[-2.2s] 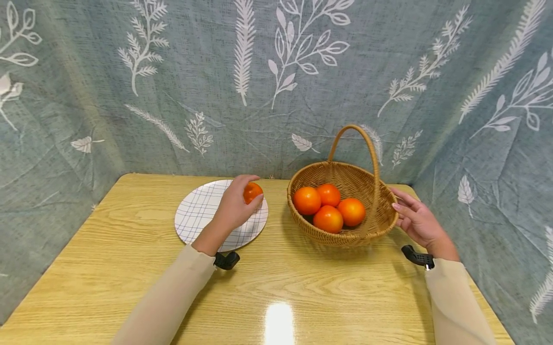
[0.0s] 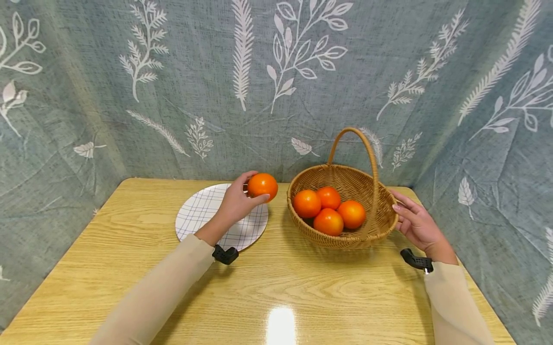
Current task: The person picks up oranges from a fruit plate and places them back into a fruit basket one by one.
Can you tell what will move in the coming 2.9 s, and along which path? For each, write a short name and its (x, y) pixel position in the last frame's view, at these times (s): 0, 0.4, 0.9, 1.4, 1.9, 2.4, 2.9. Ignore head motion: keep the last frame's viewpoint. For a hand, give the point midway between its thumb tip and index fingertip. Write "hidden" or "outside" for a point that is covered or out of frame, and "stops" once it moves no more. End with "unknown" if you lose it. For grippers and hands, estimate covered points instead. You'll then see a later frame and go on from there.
orange: (263, 187) (274, 179) (300, 174) (328, 168) (344, 173) (358, 182) (353, 187)
left hand: (255, 183) (266, 175) (290, 168) (317, 163) (333, 169) (346, 179) (342, 181)

